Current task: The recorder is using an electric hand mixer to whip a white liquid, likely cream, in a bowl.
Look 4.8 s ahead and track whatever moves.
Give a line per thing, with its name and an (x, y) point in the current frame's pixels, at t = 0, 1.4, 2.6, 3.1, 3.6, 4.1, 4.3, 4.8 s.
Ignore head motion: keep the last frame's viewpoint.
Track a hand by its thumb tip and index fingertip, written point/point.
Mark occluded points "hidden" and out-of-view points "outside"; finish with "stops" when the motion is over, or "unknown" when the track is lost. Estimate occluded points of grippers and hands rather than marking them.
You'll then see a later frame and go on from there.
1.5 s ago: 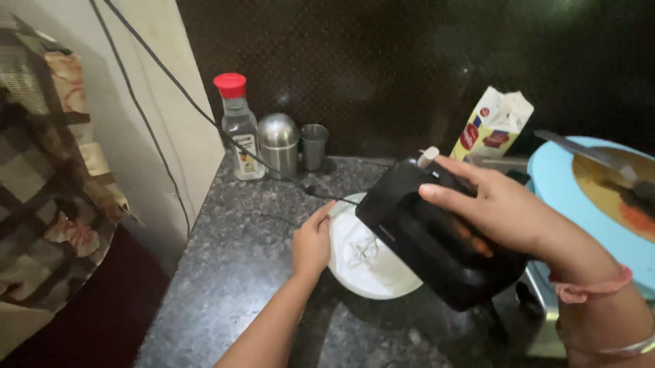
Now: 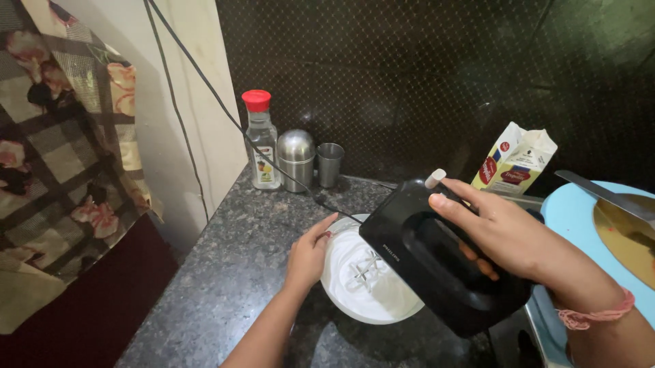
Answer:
right hand: (432, 200)/(438, 186) (424, 198)/(433, 185) (428, 194)/(434, 183) (425, 196)/(432, 183) (427, 192)/(433, 181) stops

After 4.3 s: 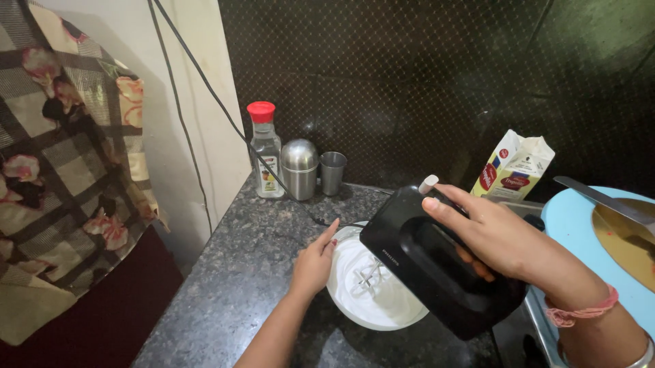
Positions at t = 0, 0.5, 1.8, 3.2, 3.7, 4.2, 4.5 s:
black electric hand mixer: (440, 260) (440, 260) (449, 249) (446, 246) (432, 251) (432, 252) (432, 256)
left hand: (335, 243)/(336, 220) (332, 240)/(326, 220) (332, 241)/(333, 217) (347, 241)/(354, 222) (352, 234)/(363, 229) (359, 233)/(363, 224) (355, 230)/(361, 224)
right hand: (426, 204)/(439, 191) (427, 202)/(433, 191) (419, 218)/(449, 183) (420, 226)/(440, 183) (418, 212)/(417, 177) (414, 211)/(415, 178) (413, 216)/(418, 181)

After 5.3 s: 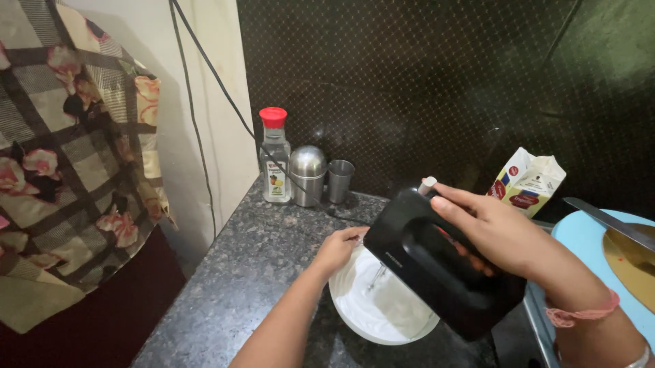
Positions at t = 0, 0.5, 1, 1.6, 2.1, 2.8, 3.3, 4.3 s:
black electric hand mixer: (442, 261) (448, 268) (456, 264) (464, 276) (450, 271) (465, 260) (461, 269) (464, 289)
black power cord: (332, 212) (332, 212) (332, 212) (332, 212) (332, 212) (332, 212) (332, 212) (300, 180)
left hand: (356, 242)/(367, 229) (356, 242)/(369, 231) (357, 236)/(357, 230) (352, 240)/(360, 232) (363, 239)/(369, 236) (370, 231)/(366, 210) (365, 241)/(367, 204) (377, 232)/(391, 232)
right hand: (434, 206)/(428, 188) (437, 218)/(434, 194) (446, 210)/(444, 188) (444, 218)/(452, 197) (441, 217)/(450, 217) (446, 210)/(459, 207) (454, 215)/(476, 238) (457, 238)/(465, 248)

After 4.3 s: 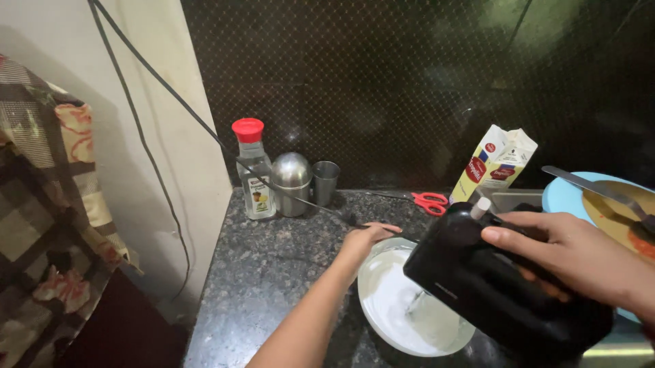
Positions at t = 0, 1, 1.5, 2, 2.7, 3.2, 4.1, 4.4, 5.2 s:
black electric hand mixer: (501, 282) (494, 280) (486, 283) (487, 276) (498, 282) (493, 280) (528, 288) (549, 298) (499, 290)
black power cord: (349, 219) (350, 216) (349, 214) (351, 213) (350, 213) (348, 213) (349, 200) (364, 197) (437, 115)
left hand: (386, 234)/(398, 231) (386, 222)/(394, 222) (385, 221)/(393, 221) (385, 221)/(393, 221) (383, 220)/(391, 222) (383, 221)/(390, 222) (386, 210)/(391, 211) (395, 210)/(399, 210) (470, 107)/(494, 108)
right hand: (488, 235)/(489, 240) (501, 208)/(511, 250) (480, 230)/(480, 234) (490, 226)/(483, 238) (497, 231)/(489, 244) (493, 254)/(494, 221) (542, 273)/(539, 222) (569, 278)/(579, 239) (549, 253)/(540, 218)

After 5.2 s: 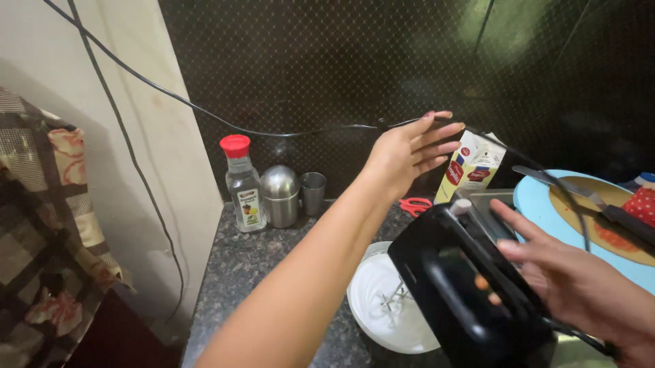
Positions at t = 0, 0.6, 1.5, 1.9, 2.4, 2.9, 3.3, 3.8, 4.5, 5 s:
black electric hand mixer: (468, 286) (444, 283) (431, 281) (420, 272) (410, 258) (410, 262) (414, 262) (423, 264) (436, 260) (437, 276)
black power cord: (382, 125) (383, 162) (373, 212) (349, 203) (330, 198) (335, 194) (340, 187) (305, 197) (245, 199) (318, 215)
left hand: (427, 117)/(449, 118) (446, 168)/(452, 179) (440, 204)/(452, 205) (413, 193)/(429, 200) (371, 176)/(389, 196) (376, 184)/(391, 200) (385, 181)/(403, 201) (334, 186)/(351, 203) (288, 173)/(319, 185) (452, 204)/(449, 224)
right hand: (506, 247)/(501, 216) (528, 179)/(449, 183) (455, 254)/(448, 236) (521, 220)/(491, 233) (534, 241)/(510, 214) (424, 214)/(415, 197) (416, 201)/(397, 182) (428, 212)/(417, 184) (451, 217)/(446, 181) (455, 202)/(427, 188)

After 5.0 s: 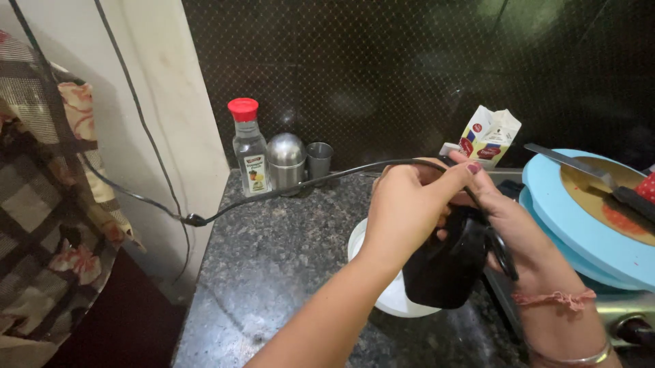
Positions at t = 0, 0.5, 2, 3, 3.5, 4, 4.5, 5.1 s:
black electric hand mixer: (448, 245) (431, 239) (476, 259) (415, 194) (417, 192) (430, 197) (439, 200) (446, 201)
glass bowl of white cream: (399, 266) (399, 266) (403, 273) (369, 237) (370, 234) (375, 233) stops
black power cord: (333, 176) (326, 181) (293, 240) (272, 237) (283, 254) (289, 252) (292, 249) (295, 246)
left hand: (475, 169)/(468, 191) (529, 225)/(528, 222) (372, 280)/(371, 282) (329, 240)/(330, 238) (355, 264)/(326, 241) (357, 264)/(328, 240) stops
right hand: (475, 170)/(446, 156) (530, 182)/(483, 171) (474, 236)/(473, 216) (390, 153)/(418, 180) (398, 152)/(436, 175) (414, 148)/(441, 179) (420, 155)/(446, 186) (427, 156)/(445, 186)

